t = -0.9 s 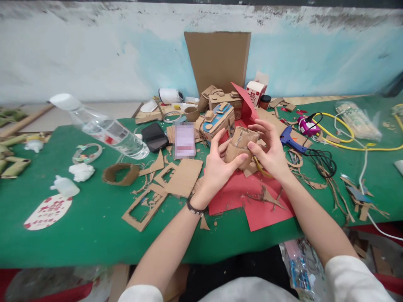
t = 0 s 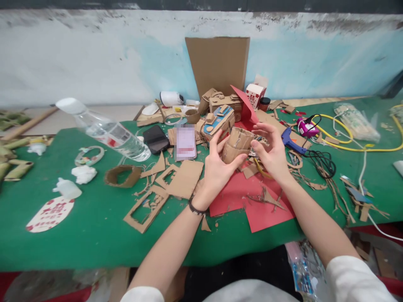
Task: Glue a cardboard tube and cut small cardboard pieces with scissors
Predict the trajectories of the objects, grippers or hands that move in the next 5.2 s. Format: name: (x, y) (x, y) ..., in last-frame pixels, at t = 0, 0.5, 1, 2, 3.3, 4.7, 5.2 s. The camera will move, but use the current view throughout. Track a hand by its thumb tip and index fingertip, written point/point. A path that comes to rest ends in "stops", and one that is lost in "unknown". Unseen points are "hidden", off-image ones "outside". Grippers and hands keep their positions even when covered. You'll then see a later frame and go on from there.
right hand: (251, 141)/(257, 129) (244, 150)/(245, 151) (247, 149)/(247, 150) (264, 134)/(268, 137) (263, 129)/(264, 132) (244, 149)/(247, 134) (250, 143)/(250, 142)

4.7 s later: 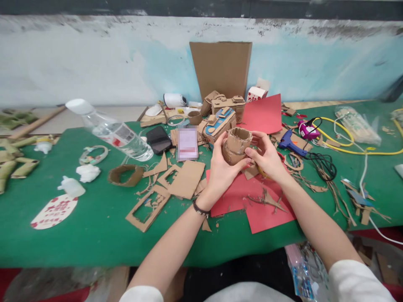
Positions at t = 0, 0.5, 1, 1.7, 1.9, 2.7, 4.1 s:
right hand: (245, 150)/(249, 136) (252, 145)/(251, 144) (251, 147)/(251, 150) (250, 157)/(242, 144) (247, 157)/(239, 144) (255, 152)/(245, 142) (255, 152)/(246, 144)

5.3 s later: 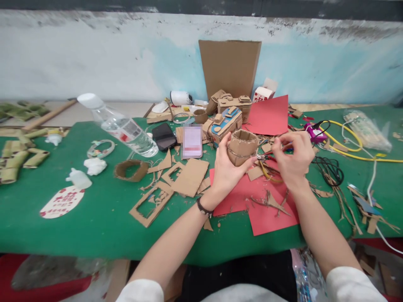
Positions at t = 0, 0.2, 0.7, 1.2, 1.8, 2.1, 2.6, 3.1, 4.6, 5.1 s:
brown cardboard tube: (242, 148) (239, 145) (241, 147) (242, 147) (242, 148) (240, 147) (239, 146) hidden (245, 149) (252, 153)
left hand: (255, 158)/(230, 133) (253, 156)/(227, 133) (252, 158)/(229, 132) (257, 159)/(232, 134) (250, 156)/(238, 139) (254, 159)/(230, 131) (256, 158)/(229, 130) unknown
right hand: (279, 138)/(279, 142) (289, 132)/(289, 134) (251, 156)/(252, 157) (297, 129)/(298, 129) (261, 152)/(258, 148) (251, 158)/(252, 153) (278, 137)/(278, 140) (259, 151)/(257, 147) (241, 173)/(259, 138) (249, 164)/(263, 140)

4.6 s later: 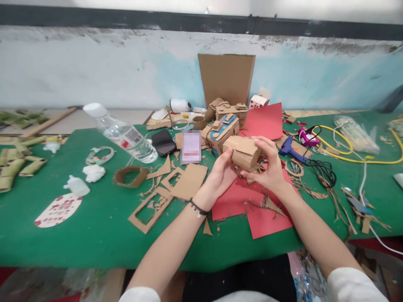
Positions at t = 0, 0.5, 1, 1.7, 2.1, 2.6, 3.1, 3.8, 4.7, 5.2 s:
brown cardboard tube: (242, 154) (249, 157) (248, 155) (252, 155) (250, 152) (269, 143) (243, 156) (243, 158) (239, 156) (238, 159)
blue hot glue gun: (290, 149) (290, 149) (290, 149) (290, 149) (290, 149) (290, 149) (290, 149) (298, 134) (283, 149) (278, 155)
left hand: (234, 146)/(242, 143) (244, 156)/(246, 148) (240, 150)/(244, 144) (246, 155)/(242, 149) (234, 149)/(242, 143) (251, 162)/(244, 152) (256, 170)/(236, 142) (257, 174)/(235, 143) (249, 163)/(229, 139) (245, 163)/(231, 140)
right hand: (240, 176)/(255, 143) (247, 168)/(259, 145) (251, 173)/(260, 136) (260, 158)/(258, 142) (248, 168)/(262, 134) (253, 154)/(283, 122) (295, 134)/(293, 128) (292, 143)/(300, 135) (275, 158)/(265, 157) (271, 165)/(267, 167)

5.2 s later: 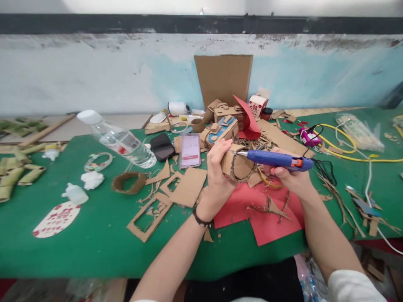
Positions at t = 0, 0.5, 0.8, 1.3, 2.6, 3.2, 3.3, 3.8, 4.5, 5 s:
blue hot glue gun: (279, 160) (280, 161) (280, 161) (274, 168) (280, 160) (277, 159) (276, 160) (282, 161) (284, 156) (282, 158)
left hand: (245, 166)/(229, 144) (248, 167)/(230, 144) (248, 167)/(231, 144) (247, 167)/(229, 143) (251, 169)/(230, 143) (254, 171)/(228, 143) (254, 170)/(228, 142) (251, 168)/(233, 144) (245, 164)/(227, 142) (245, 162)/(225, 140)
right hand: (272, 170)/(268, 171) (269, 171)/(269, 171) (268, 171)/(271, 172) (261, 180)/(268, 179) (264, 168)/(277, 170) (261, 173)/(263, 163) (262, 173)/(264, 164) (267, 171)/(271, 170) (265, 164)/(282, 168) (264, 168)/(269, 160)

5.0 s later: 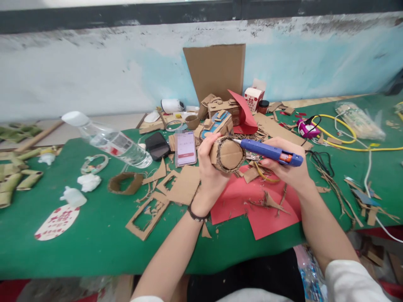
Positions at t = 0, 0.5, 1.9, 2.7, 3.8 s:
brown cardboard tube: (228, 155) (228, 154) (222, 151) (212, 148) (212, 148)
blue hot glue gun: (271, 152) (272, 148) (269, 150) (263, 154) (263, 159)
left hand: (239, 158)/(216, 137) (237, 158)/(216, 137) (230, 155)/(209, 136) (227, 153)/(196, 133) (221, 151)/(197, 132)
right hand: (256, 163)/(262, 155) (257, 156)/(273, 159) (254, 157)/(268, 158) (251, 163)/(257, 157) (248, 168)/(266, 167)

